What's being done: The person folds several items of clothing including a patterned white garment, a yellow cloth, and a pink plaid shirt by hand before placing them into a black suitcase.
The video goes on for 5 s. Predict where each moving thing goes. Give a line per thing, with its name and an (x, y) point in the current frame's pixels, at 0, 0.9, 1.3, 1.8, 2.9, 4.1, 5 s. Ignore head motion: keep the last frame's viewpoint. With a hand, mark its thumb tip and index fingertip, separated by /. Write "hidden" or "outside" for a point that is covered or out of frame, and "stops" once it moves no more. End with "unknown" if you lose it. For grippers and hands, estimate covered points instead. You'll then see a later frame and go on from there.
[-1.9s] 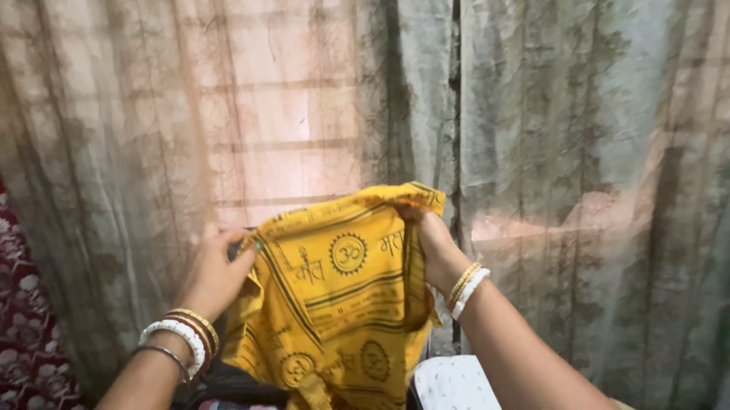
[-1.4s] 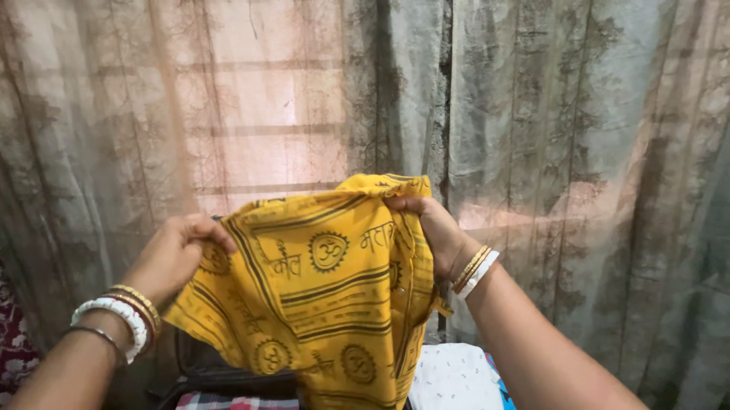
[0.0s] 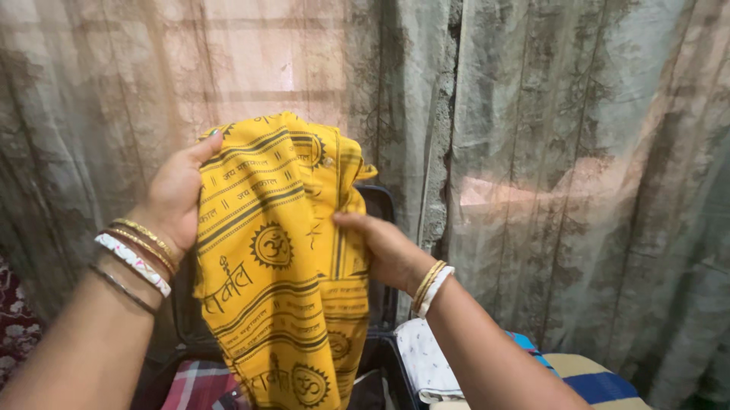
yellow printed cloth: (285, 262) (302, 321) (338, 322) (337, 322) (326, 316) (341, 335) (262, 321)
left hand: (221, 134)/(258, 141) (256, 247)/(275, 250) (276, 278)/(264, 287) (279, 285)/(283, 291) (238, 246)/(250, 247) (334, 268)/(315, 207) (213, 209)/(225, 200)
right hand: (337, 216)/(320, 221) (359, 237)/(341, 247) (355, 240)/(345, 248) (364, 233)/(352, 239) (392, 229)/(378, 235) (348, 240)/(337, 242) (324, 288)/(319, 284)

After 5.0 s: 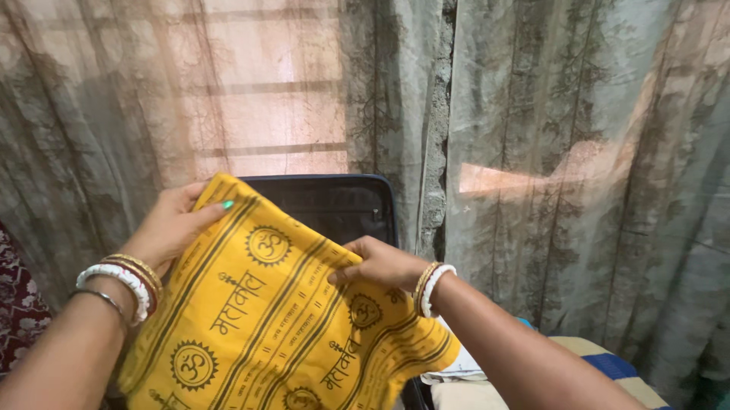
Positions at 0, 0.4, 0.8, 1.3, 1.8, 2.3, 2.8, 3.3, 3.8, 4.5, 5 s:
yellow printed cloth: (274, 313) (384, 348) (382, 356) (320, 282) (310, 288) (282, 342) (342, 340) (347, 325) (328, 345) (319, 309) (320, 308)
left hand: (225, 207)/(236, 198) (311, 289)/(332, 267) (347, 327)/(349, 325) (274, 211)/(296, 215) (213, 225)/(244, 224) (281, 265)/(277, 269) (340, 324)/(340, 275) (298, 326)/(330, 296) (319, 281)/(321, 269) (258, 229)/(217, 209) (234, 262)/(282, 271)
right hand: (332, 281)/(328, 278) (330, 303)/(332, 304) (345, 310)/(344, 300) (364, 223)/(395, 199) (366, 236)/(349, 248) (323, 253)/(341, 253) (362, 260)/(360, 266) (399, 252)/(391, 245) (349, 283)/(339, 290) (339, 265)/(329, 260) (350, 250)/(336, 258)

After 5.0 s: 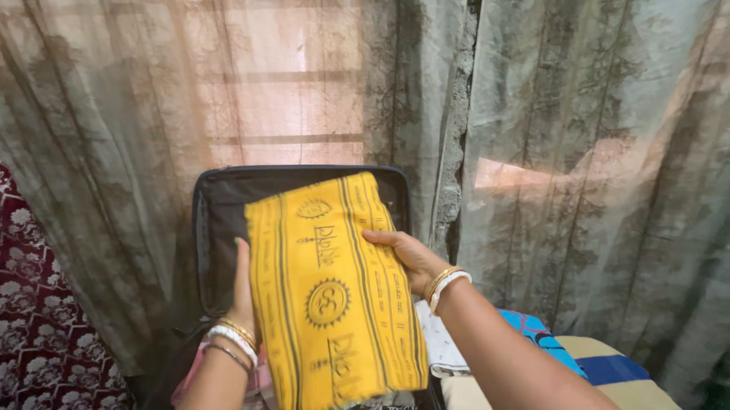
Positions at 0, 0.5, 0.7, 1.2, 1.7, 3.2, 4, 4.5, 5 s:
yellow printed cloth: (333, 290) (328, 300) (330, 299) (324, 285) (323, 270) (294, 286) (376, 297) (538, 372) outside
left hand: (247, 242)/(295, 252) (272, 262)/(263, 256) (271, 265)/(272, 259) (275, 282)/(279, 258) (261, 245)/(278, 246) (261, 278)/(294, 274) (349, 273)/(374, 278) (507, 338)/(518, 343) outside/(532, 371)
right hand: (365, 233)/(350, 240) (376, 249)/(376, 227) (372, 256)/(358, 236) (374, 264)/(372, 248) (359, 248)/(350, 244) (316, 255)/(312, 248) (395, 286)/(385, 286) (568, 358)/(555, 359) (573, 393)/(564, 356)

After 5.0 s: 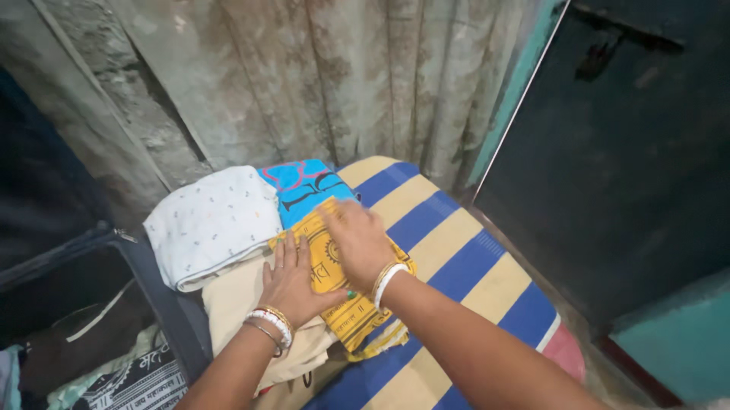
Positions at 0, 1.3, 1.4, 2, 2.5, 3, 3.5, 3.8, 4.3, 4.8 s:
left hand: (347, 298)/(301, 236) (350, 302)/(310, 246) (350, 304)/(311, 247) (347, 318)/(311, 262) (345, 324)/(310, 272) (295, 313)/(302, 289) outside/(8, 408) outside outside outside
right hand: (340, 244)/(322, 207) (319, 252)/(325, 217) (321, 256)/(327, 220) (323, 280)/(317, 244) (321, 279)/(318, 242) (323, 262)/(325, 233) (37, 406)/(5, 391) outside outside outside

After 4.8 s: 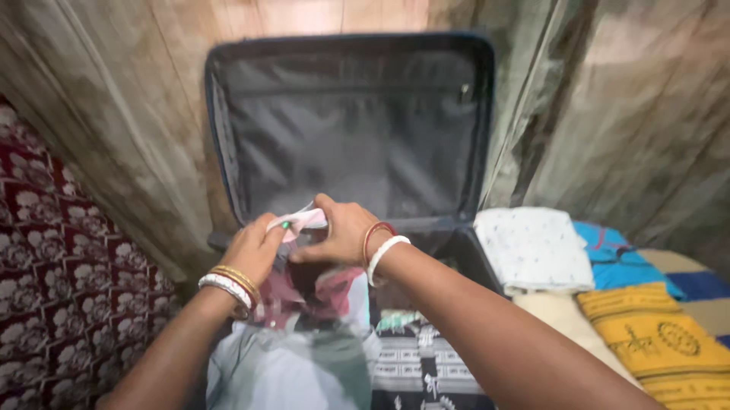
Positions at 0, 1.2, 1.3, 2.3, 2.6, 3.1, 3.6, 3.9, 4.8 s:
pink plaid shirt: (308, 273) outside (380, 4) (388, 177) (388, 170) (396, 156) (412, 135) (436, 128) (438, 127)

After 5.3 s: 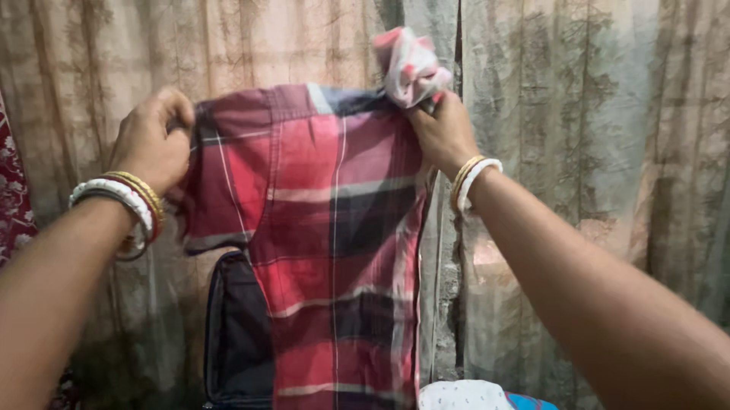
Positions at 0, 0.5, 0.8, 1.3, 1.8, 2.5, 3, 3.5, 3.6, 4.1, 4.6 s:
pink plaid shirt: (325, 222) (347, 319) (349, 354) (346, 392) (320, 375) (321, 365) (327, 367) (321, 361) (322, 362) (339, 374) (310, 376)
left hand: (180, 132)/(186, 124) (216, 297)/(250, 283) (307, 360)/(320, 358) (293, 352)/(315, 351) (233, 267)/(290, 280) (269, 302)/(276, 290) (270, 301)/(270, 286) (265, 284)/(241, 248) (269, 292)/(239, 241) (289, 294)/(281, 280) (267, 283)/(274, 280)
right hand: (407, 105)/(413, 104) (383, 221)/(364, 235) (354, 247)/(334, 263) (381, 268)/(349, 298) (364, 282)/(347, 289) (368, 289)/(357, 286) (362, 284)/(379, 249) (358, 293)/(351, 257) (361, 294)/(356, 260) (373, 298)/(376, 285) (352, 343)/(337, 345)

